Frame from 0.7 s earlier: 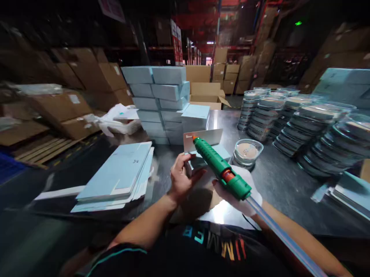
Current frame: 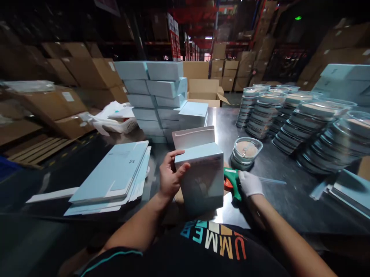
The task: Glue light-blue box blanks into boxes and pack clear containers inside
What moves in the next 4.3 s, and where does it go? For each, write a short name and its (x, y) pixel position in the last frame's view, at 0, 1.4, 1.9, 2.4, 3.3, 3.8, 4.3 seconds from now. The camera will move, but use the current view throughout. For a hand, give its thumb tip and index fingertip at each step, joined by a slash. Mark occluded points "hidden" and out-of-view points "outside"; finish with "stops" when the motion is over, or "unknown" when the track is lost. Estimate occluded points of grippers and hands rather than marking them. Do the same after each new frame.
green hot glue gun: (232, 182) (251, 184) stops
light-blue cardboard box: (200, 175) (207, 178) (232, 141) (253, 152) (210, 185) (202, 183) (200, 181)
clear oval container: (247, 148) (247, 148) (256, 148) (283, 151) (210, 175) (205, 174) hidden
left hand: (190, 162)/(183, 152) (204, 188)/(209, 169) (224, 156)/(223, 153) (233, 158)/(236, 161) (195, 201)/(194, 187) (194, 197)/(183, 172) (192, 198)/(182, 173)
right hand: (234, 163)/(237, 172) (205, 190)/(204, 163) (243, 150)/(245, 148) (288, 143)/(282, 154) (229, 188)/(258, 165) (224, 199)/(219, 175) (213, 172)/(216, 163)

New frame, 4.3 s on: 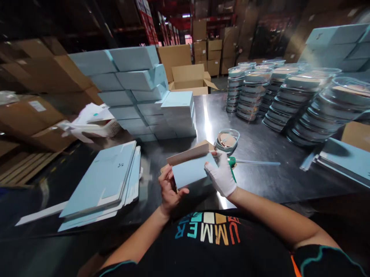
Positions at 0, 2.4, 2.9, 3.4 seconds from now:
green hot glue gun: (231, 163) (214, 160) (234, 153) (237, 162)
left hand: (187, 190)/(174, 167) (188, 170)/(183, 161) (182, 170)/(178, 162) (179, 174)/(181, 163)
right hand: (205, 161)/(208, 152) (211, 173)/(214, 174) (228, 154)/(224, 161) unknown

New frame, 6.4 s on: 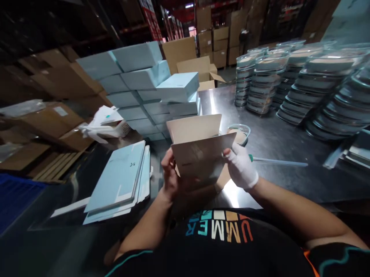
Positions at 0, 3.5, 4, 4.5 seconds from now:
green hot glue gun: (250, 158) hidden hidden (239, 166)
light-blue cardboard box: (201, 154) (189, 159) (193, 163) (197, 168)
left hand: (199, 179)/(172, 148) (191, 165)/(181, 153) (188, 165)/(179, 153) (184, 164)/(178, 151)

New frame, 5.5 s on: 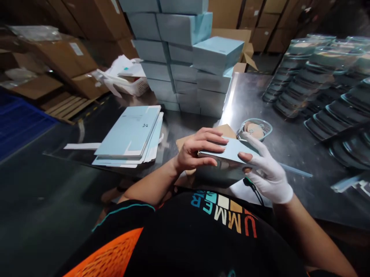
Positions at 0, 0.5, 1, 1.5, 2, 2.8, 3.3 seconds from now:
green hot glue gun: (249, 182) (249, 182) (249, 182) (249, 182) (249, 182) (249, 156) (266, 143)
light-blue cardboard box: (227, 155) (227, 159) (203, 124) (221, 141) (230, 163) (203, 149) (205, 145)
clear oval container: (254, 131) (254, 131) (266, 134) (297, 141) (231, 157) hidden hidden
left hand: (217, 167)/(225, 153) (217, 171)/(212, 156) (184, 129)/(159, 97) (205, 154)/(193, 131) (214, 174)/(208, 151) (202, 164)/(192, 146) (197, 149)/(189, 137)
right hand: (242, 168)/(238, 154) (229, 175)/(240, 139) (262, 137)/(263, 140) (354, 141)/(329, 142) (253, 181)/(288, 153) (246, 158)/(247, 156) (259, 156)/(272, 148)

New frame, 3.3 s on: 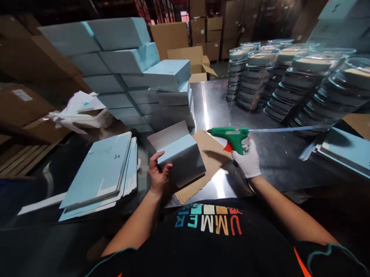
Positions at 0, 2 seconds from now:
green hot glue gun: (232, 137) (221, 155)
light-blue cardboard box: (179, 156) (192, 159)
left hand: (171, 163)/(162, 153) (177, 156)/(174, 146)
right hand: (231, 150)/(240, 140) (224, 140)/(226, 147)

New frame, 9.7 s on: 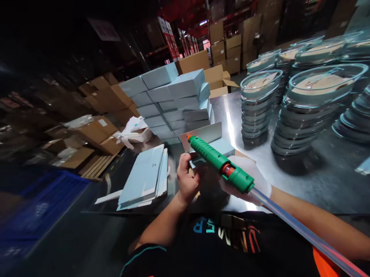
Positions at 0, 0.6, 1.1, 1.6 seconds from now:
green hot glue gun: (221, 163) (251, 145) (247, 168) (247, 168)
light-blue cardboard box: (208, 158) (208, 164) (215, 167) (219, 166)
left hand: (203, 165)/(197, 156) (198, 163)/(191, 154) (204, 162)/(200, 153) (209, 172)/(200, 156)
right hand: (218, 176)/(224, 178) (240, 151)/(236, 158) (243, 144)/(237, 142) (232, 173)/(229, 156)

